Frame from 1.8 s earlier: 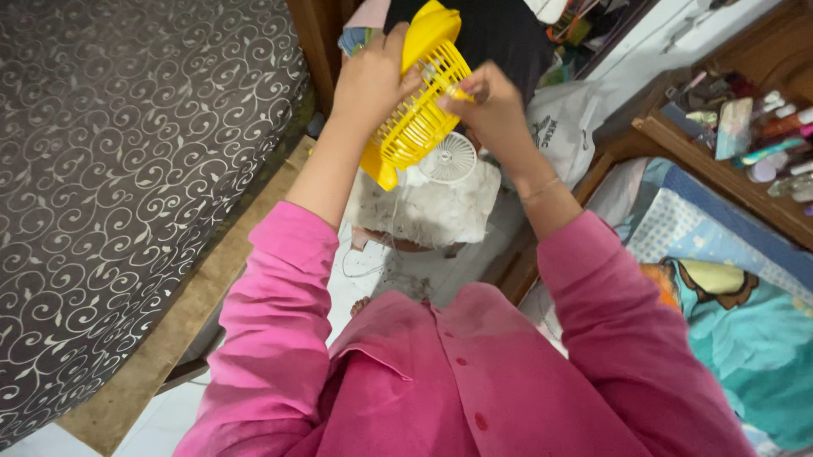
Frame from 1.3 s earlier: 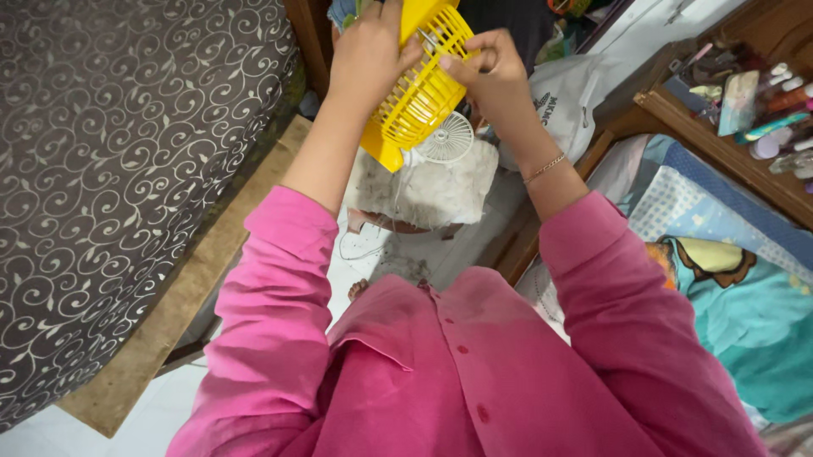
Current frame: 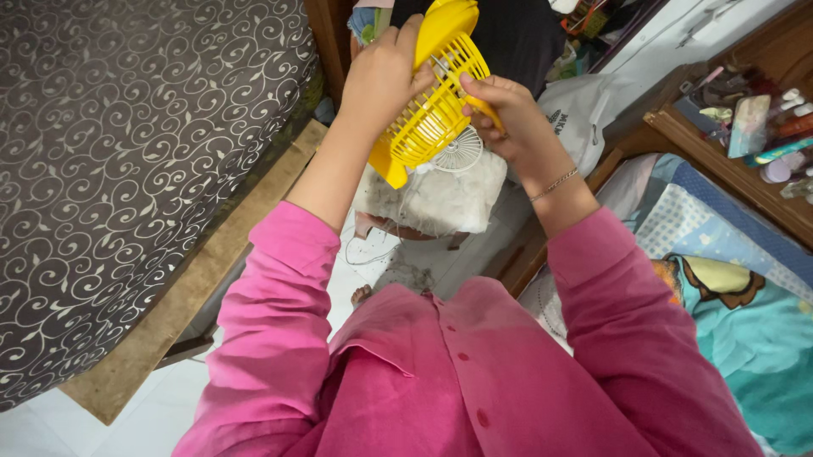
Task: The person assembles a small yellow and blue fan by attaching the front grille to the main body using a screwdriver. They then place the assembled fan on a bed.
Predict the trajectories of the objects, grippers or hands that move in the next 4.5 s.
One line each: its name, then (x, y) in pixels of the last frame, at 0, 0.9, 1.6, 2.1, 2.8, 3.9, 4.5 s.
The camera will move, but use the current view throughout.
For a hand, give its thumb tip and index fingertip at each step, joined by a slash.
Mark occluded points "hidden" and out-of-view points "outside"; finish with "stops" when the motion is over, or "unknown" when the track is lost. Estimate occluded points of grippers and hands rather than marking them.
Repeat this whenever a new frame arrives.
small yellow fan: (426, 96) (450, 87) (458, 94) (472, 101) (484, 104) (451, 121) (429, 174)
yellow-handled screwdriver: (473, 100) (549, 24) (585, 7) (582, 11) (526, 50) (511, 60) (461, 218)
left hand: (424, 65)/(414, 14) (378, 64)/(374, 28) (452, 45)/outside (483, 55)/(481, 13) (486, 56)/(476, 25) (460, 79)/(431, 60) (419, 140)/(405, 139)
right hand: (467, 78)/(471, 91) (537, 34)/(517, 35) (526, 44)/(562, 39) (519, 79)/(544, 21) (523, 56)/(536, 37) (500, 79)/(517, 72) (463, 219)/(464, 222)

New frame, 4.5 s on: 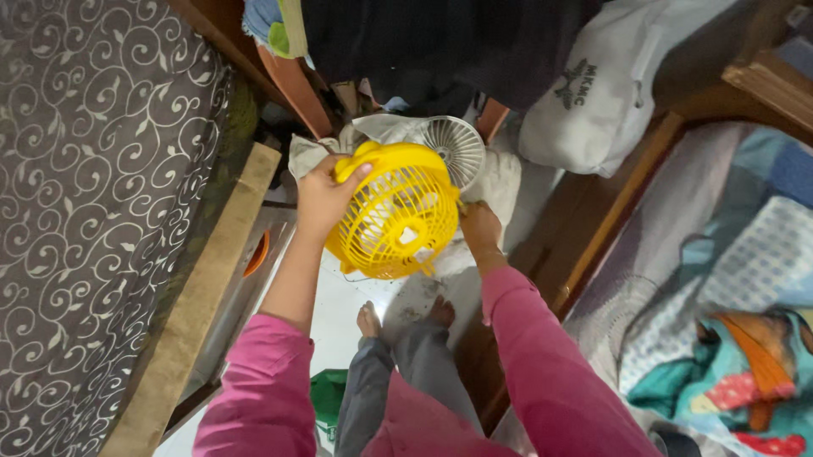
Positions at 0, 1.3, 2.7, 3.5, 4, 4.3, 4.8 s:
small yellow fan: (393, 209) (376, 210) (381, 211) (385, 207) (387, 208) stops
yellow-handled screwdriver: (460, 207) (352, 148) (362, 149) (378, 181) (381, 180) (383, 181) (394, 183)
left hand: (369, 167)/(352, 161) (349, 165)/(344, 149) (353, 163)/(348, 150) (356, 163)/(355, 149) (360, 165)/(358, 149) (363, 163)/(361, 146) (369, 164)/(366, 143)
right hand: (462, 209)/(464, 210) (355, 160)/(361, 150) (361, 157)/(370, 148) (379, 191)/(380, 172) (381, 192)/(385, 173) (383, 191)/(391, 173) (393, 193)/(404, 177)

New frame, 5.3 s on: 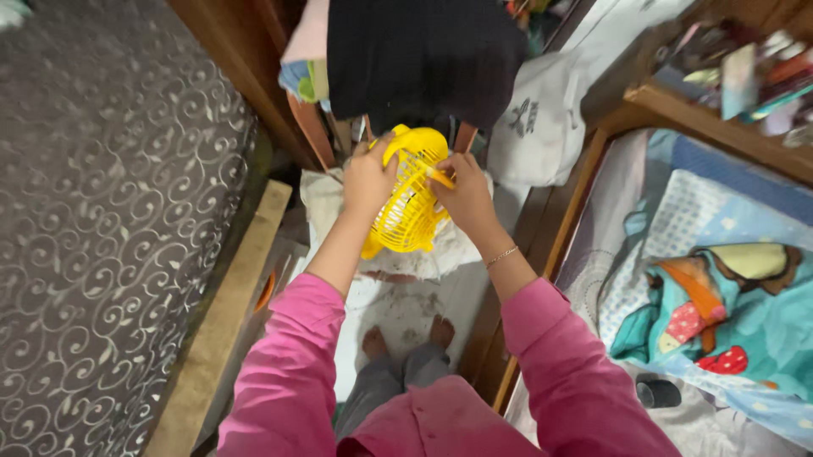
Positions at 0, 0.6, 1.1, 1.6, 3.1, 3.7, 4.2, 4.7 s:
small yellow fan: (406, 190) (401, 138) (402, 135) (412, 132) (406, 130) (399, 127) (396, 124) (396, 119)
yellow-handled screwdriver: (434, 175) (447, 106) (452, 105) (461, 104) (468, 103) (458, 84) (455, 84) (454, 98)
left hand: (395, 155)/(391, 131) (391, 85)/(384, 48) (390, 74)/(381, 32) (402, 73)/(392, 34) (408, 74)/(379, 31) (408, 64)/(362, 31) (403, 61)/(356, 30) (406, 60)/(357, 26)
right hand: (429, 180)/(442, 169) (446, 108)/(455, 107) (436, 119)/(465, 108) (448, 115)/(477, 107) (457, 107)/(474, 105) (465, 89)/(475, 101) (460, 93)/(470, 93) (461, 81)/(457, 100)

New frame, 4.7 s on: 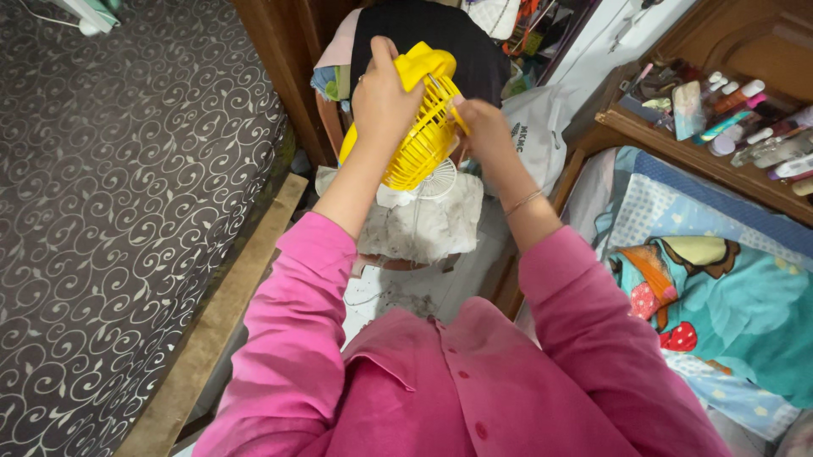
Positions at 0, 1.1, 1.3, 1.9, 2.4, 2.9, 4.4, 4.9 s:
small yellow fan: (412, 119) (409, 120) (408, 121) (406, 123) (396, 126) (407, 137) (390, 207) (390, 200)
yellow-handled screwdriver: (453, 110) (447, 101) (452, 104) (444, 99) (469, 94) (491, 74) (443, 236) (446, 225)
left hand: (421, 79)/(390, 52) (423, 78)/(392, 53) (419, 80)/(387, 53) (414, 83)/(383, 54) (381, 83)/(341, 62) (348, 97)/(325, 78) (384, 188)/(366, 177) (378, 179)/(367, 171)
right hand: (459, 98)/(456, 114) (456, 98)/(457, 104) (451, 101)/(454, 103) (437, 109)/(450, 102) (471, 101)/(480, 112) (459, 103)/(479, 92) (443, 237)/(444, 236) (444, 225)/(446, 230)

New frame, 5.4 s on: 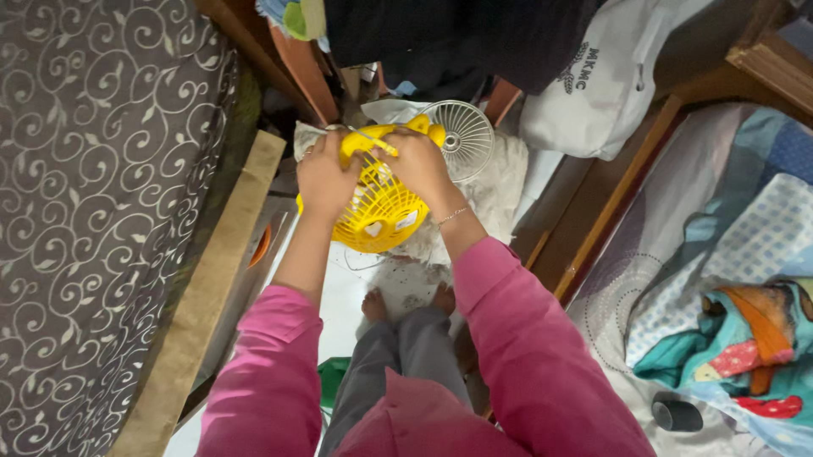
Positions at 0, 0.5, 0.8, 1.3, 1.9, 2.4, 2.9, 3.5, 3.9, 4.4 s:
small yellow fan: (379, 190) (374, 191) (376, 191) (374, 191) (376, 189) (375, 190) (379, 192) (388, 171) (403, 150) (415, 116)
yellow-handled screwdriver: (384, 146) (371, 141) (374, 137) (382, 142) (395, 172) (394, 171) (399, 171) (434, 169) (509, 119) (531, 117)
left hand: (359, 155)/(344, 136) (359, 157)/(345, 137) (361, 158)/(342, 142) (365, 156)/(341, 140) (363, 151)/(343, 137) (364, 151)/(342, 140) (367, 154)/(347, 142) (377, 146)/(355, 123) (409, 102)/(370, 65) (433, 36)/outside
right hand: (374, 150)/(385, 145) (362, 147)/(373, 138) (364, 149)/(374, 138) (372, 151)/(387, 136) (394, 184)/(394, 163) (392, 184)/(392, 164) (396, 182)/(394, 165) (424, 176)/(436, 162) (481, 124)/(493, 116) (517, 122)/(556, 96)

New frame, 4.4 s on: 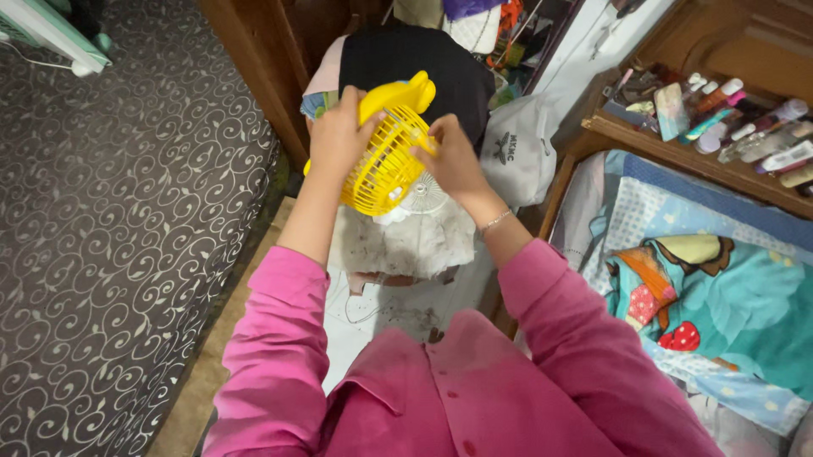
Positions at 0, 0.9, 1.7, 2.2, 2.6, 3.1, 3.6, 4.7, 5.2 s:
small yellow fan: (381, 147) (381, 153) (383, 148) (383, 147) (379, 146) (379, 144) (378, 143) (367, 145) (362, 160)
yellow-handled screwdriver: (427, 140) (428, 143) (433, 135) (429, 132) (430, 127) (422, 138) (422, 139) (414, 134) (456, 97)
left hand: (385, 114)/(364, 101) (389, 118)/(368, 103) (395, 114)/(372, 98) (396, 115)/(373, 98) (391, 114)/(369, 96) (391, 111)/(367, 94) (389, 110)/(366, 92) (377, 109)/(355, 89) (325, 130)/(309, 105)
right hand: (421, 141)/(435, 132) (421, 145)/(434, 139) (424, 138)/(438, 138) (424, 133)/(434, 143) (422, 131)/(434, 134) (423, 121)/(426, 133) (419, 120)/(416, 140) (412, 118)/(414, 138) (429, 105)/(431, 94)

